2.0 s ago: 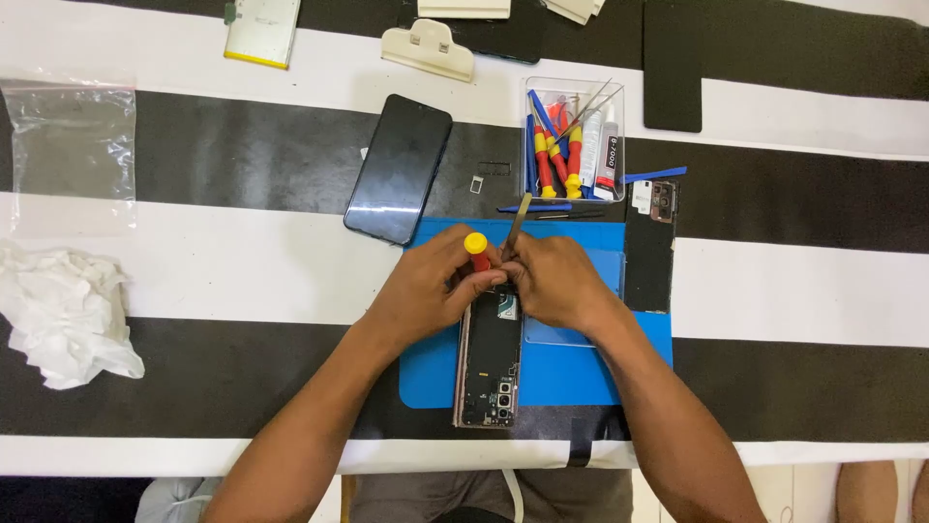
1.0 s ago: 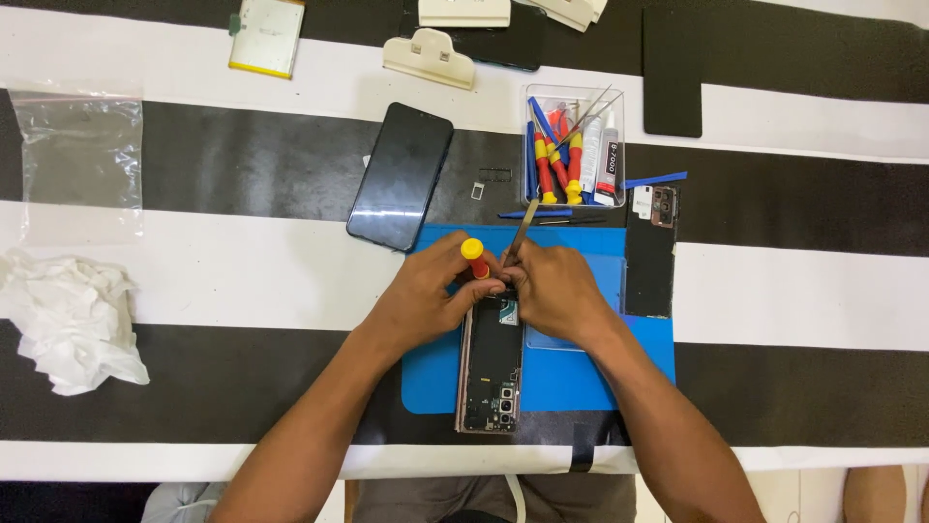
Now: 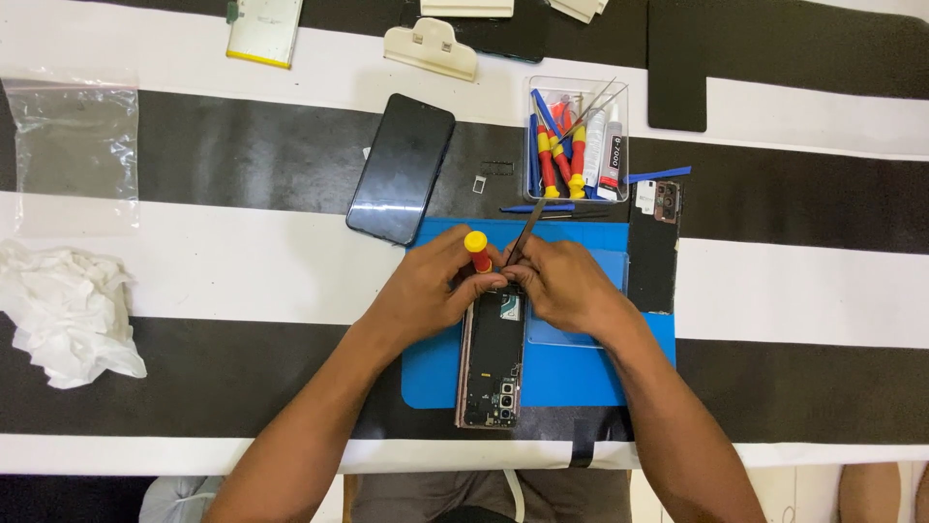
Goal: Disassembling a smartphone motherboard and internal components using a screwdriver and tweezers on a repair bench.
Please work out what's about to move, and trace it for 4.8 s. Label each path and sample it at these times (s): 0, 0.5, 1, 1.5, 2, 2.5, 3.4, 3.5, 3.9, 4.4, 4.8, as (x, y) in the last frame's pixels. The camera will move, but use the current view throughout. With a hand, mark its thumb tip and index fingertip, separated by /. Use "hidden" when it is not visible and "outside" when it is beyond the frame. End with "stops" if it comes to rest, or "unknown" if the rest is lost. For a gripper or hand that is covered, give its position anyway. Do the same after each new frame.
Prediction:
metal tweezers: (525, 232) (517, 228) (523, 231) (549, 305) (560, 298) stops
right hand: (509, 262)/(507, 265) (504, 266)/(517, 270) (506, 264)/(514, 267) (522, 312)/(526, 307) (517, 300)/(519, 293) (518, 295)/(516, 288) stops

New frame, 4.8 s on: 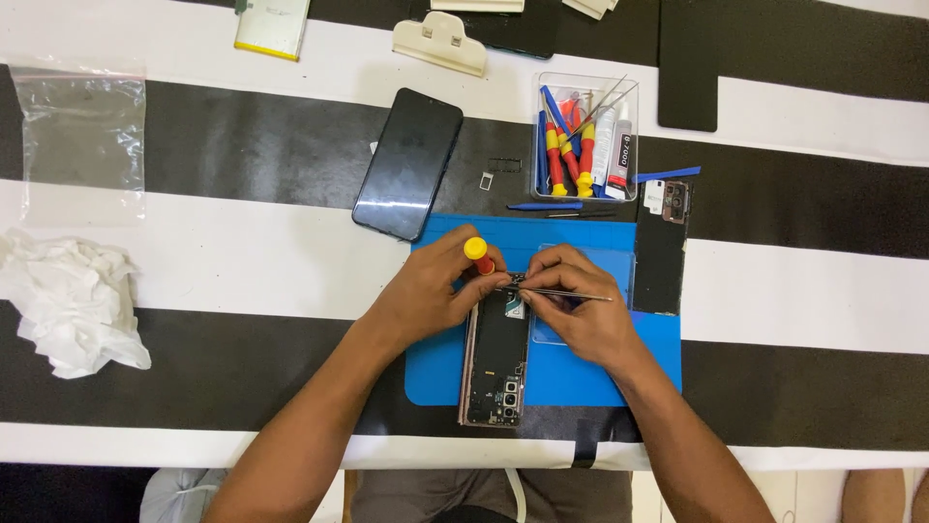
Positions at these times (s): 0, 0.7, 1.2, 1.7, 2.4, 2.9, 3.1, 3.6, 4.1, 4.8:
red and yellow screwdriver: (485, 264) (486, 267) (487, 269) (491, 270) (470, 254) (469, 233) (470, 233) (471, 232) (466, 235) (488, 262)
metal tweezers: (563, 293) (562, 293) (573, 287) (604, 268) (578, 281) (625, 266) (641, 260) (678, 293) (676, 297) (681, 284)
left hand: (505, 279)/(503, 269) (507, 281)/(508, 270) (508, 282)/(507, 271) (510, 285)/(509, 270) (494, 267)/(490, 259) (493, 249)/(491, 225) (494, 253)/(491, 226) (495, 251)/(491, 226) (485, 246)/(493, 230) (491, 272)/(491, 259)
right hand: (525, 289)/(519, 286) (523, 291)/(519, 286) (526, 287)/(524, 283) (559, 279)/(567, 252) (544, 291)/(543, 279) (587, 267)/(591, 262) (601, 259)/(607, 253) (654, 292)/(656, 284) (657, 294)/(658, 286) (664, 289)/(663, 274)

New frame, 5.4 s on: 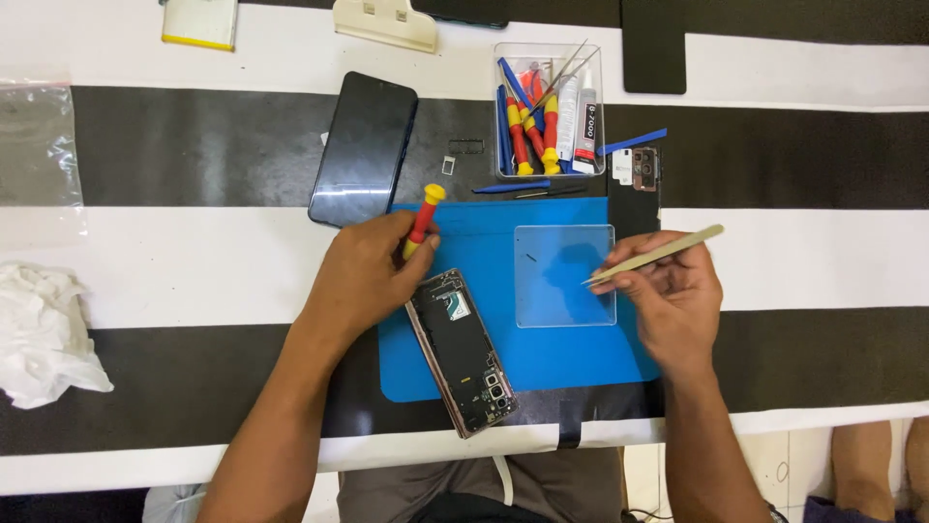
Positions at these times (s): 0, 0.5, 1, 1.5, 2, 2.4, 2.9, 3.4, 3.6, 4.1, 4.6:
red and yellow screwdriver: (418, 232) (406, 261) (427, 258) stops
metal tweezers: (655, 254) (529, 253) (543, 269) (535, 316) (525, 325) (525, 323) (526, 325) (527, 321) stops
left hand: (436, 242)/(427, 234) (412, 287)/(407, 278) (436, 285)/(426, 279) stops
right hand: (621, 271)/(643, 248) (499, 281)/(514, 250) (516, 283)/(524, 267) (504, 308)/(506, 302) (498, 313)/(502, 323) (496, 316)/(496, 325) (497, 305)/(500, 317) (498, 305)/(499, 318) (498, 303)/(499, 318) (501, 301)/(505, 311) (504, 303)/(506, 313)

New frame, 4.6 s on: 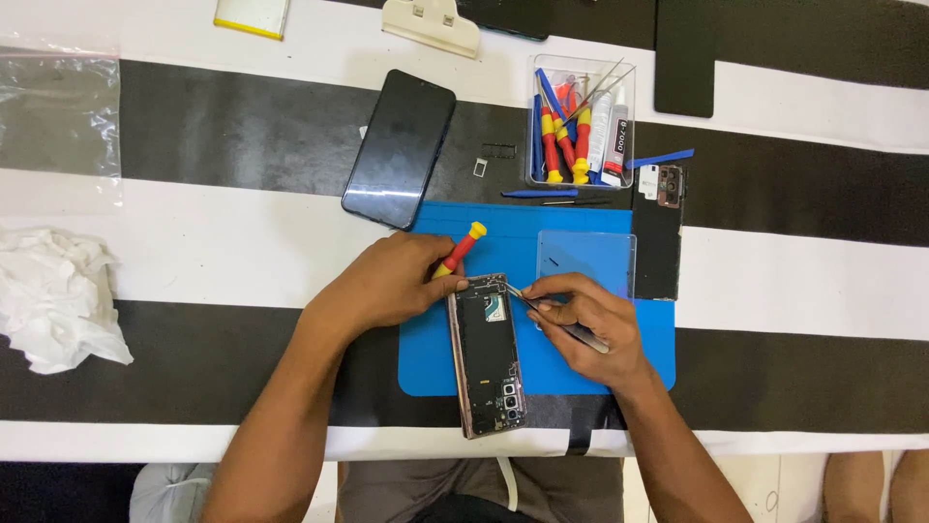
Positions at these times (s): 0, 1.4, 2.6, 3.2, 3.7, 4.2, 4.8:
red and yellow screwdriver: (456, 256) (452, 256) (453, 267) (455, 270) (443, 265) (439, 241) (439, 234)
metal tweezers: (557, 318) (556, 319) (557, 319) (556, 316) (560, 322) (568, 300) (597, 304)
small black phone cover module: hidden (482, 284) (482, 284) (482, 284) (484, 285) (499, 262) (486, 256)
left hand: (463, 282)/(453, 276) (464, 283)/(453, 277) (450, 305)/(454, 277) (456, 306)/(461, 273) (452, 293)/(444, 280) (454, 267)/(442, 262) (450, 260)/(441, 247)
right hand: (532, 304)/(533, 314) (523, 302)/(529, 312) (528, 305)/(535, 316) (523, 297)/(522, 299) (528, 293)/(524, 303) (537, 286)/(538, 291) (558, 293)/(568, 287)

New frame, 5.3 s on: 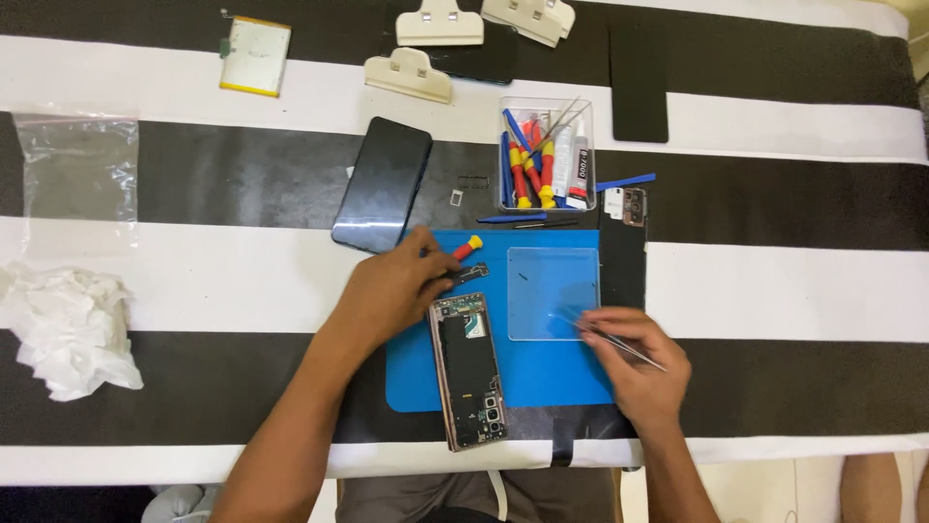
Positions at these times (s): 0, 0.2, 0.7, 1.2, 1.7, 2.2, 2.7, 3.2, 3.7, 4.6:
metal tweezers: (617, 343) (551, 309) (513, 277) (508, 276) (511, 272) (515, 271) (513, 273) (512, 271) (516, 266) (594, 313)
left hand: (449, 286)/(457, 266) (443, 279)/(444, 284) (440, 277)/(444, 281) (439, 275)/(445, 279) (438, 275)/(447, 277) (439, 277)/(449, 276) (439, 279)/(450, 276) (438, 276)/(450, 277) (439, 277)/(452, 277) (448, 271)/(460, 265)
right hand: (585, 340)/(595, 328) (516, 306)/(518, 298) (486, 279)/(485, 271) (483, 280)/(482, 270) (486, 279)/(485, 271) (487, 275)/(488, 269) (483, 278)/(486, 273) (487, 278)/(487, 270) (489, 276)/(492, 267) (560, 310)/(566, 303)

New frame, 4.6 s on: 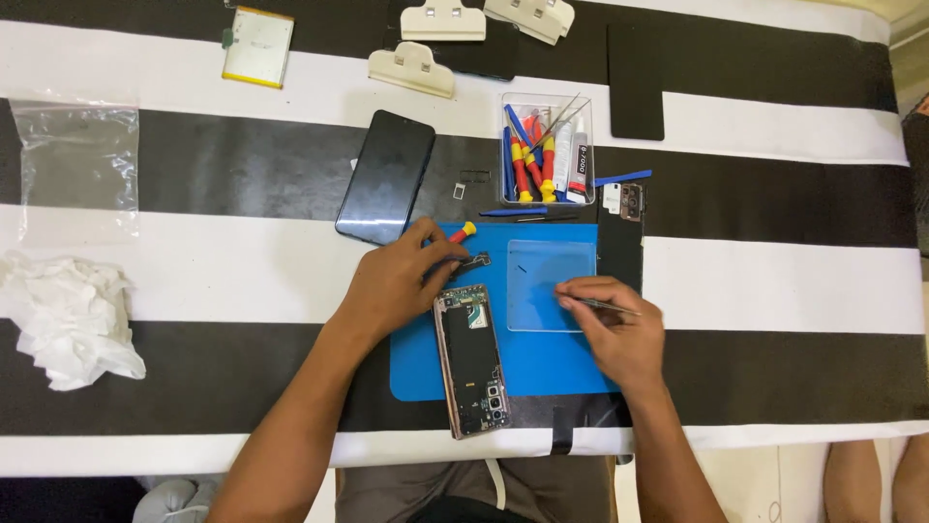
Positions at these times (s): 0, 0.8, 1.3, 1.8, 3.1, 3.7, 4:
red and yellow screwdriver: (451, 243) (436, 257) stops
metal tweezers: (595, 302) (674, 352) (671, 349) (663, 344) (660, 342) (657, 344) (674, 349)
left hand: (453, 262)/(464, 256) (409, 341)/(417, 318) (395, 377)/(403, 359) (398, 370)/(405, 352) (414, 352)/(417, 332) (408, 347)/(414, 332) (414, 343)/(420, 329)
right hand: (562, 300)/(568, 293) (646, 341)/(650, 334) (642, 339)/(644, 332) (639, 333)/(639, 331) (636, 334)/(633, 330) (634, 335)/(629, 331) (649, 342)/(642, 336)

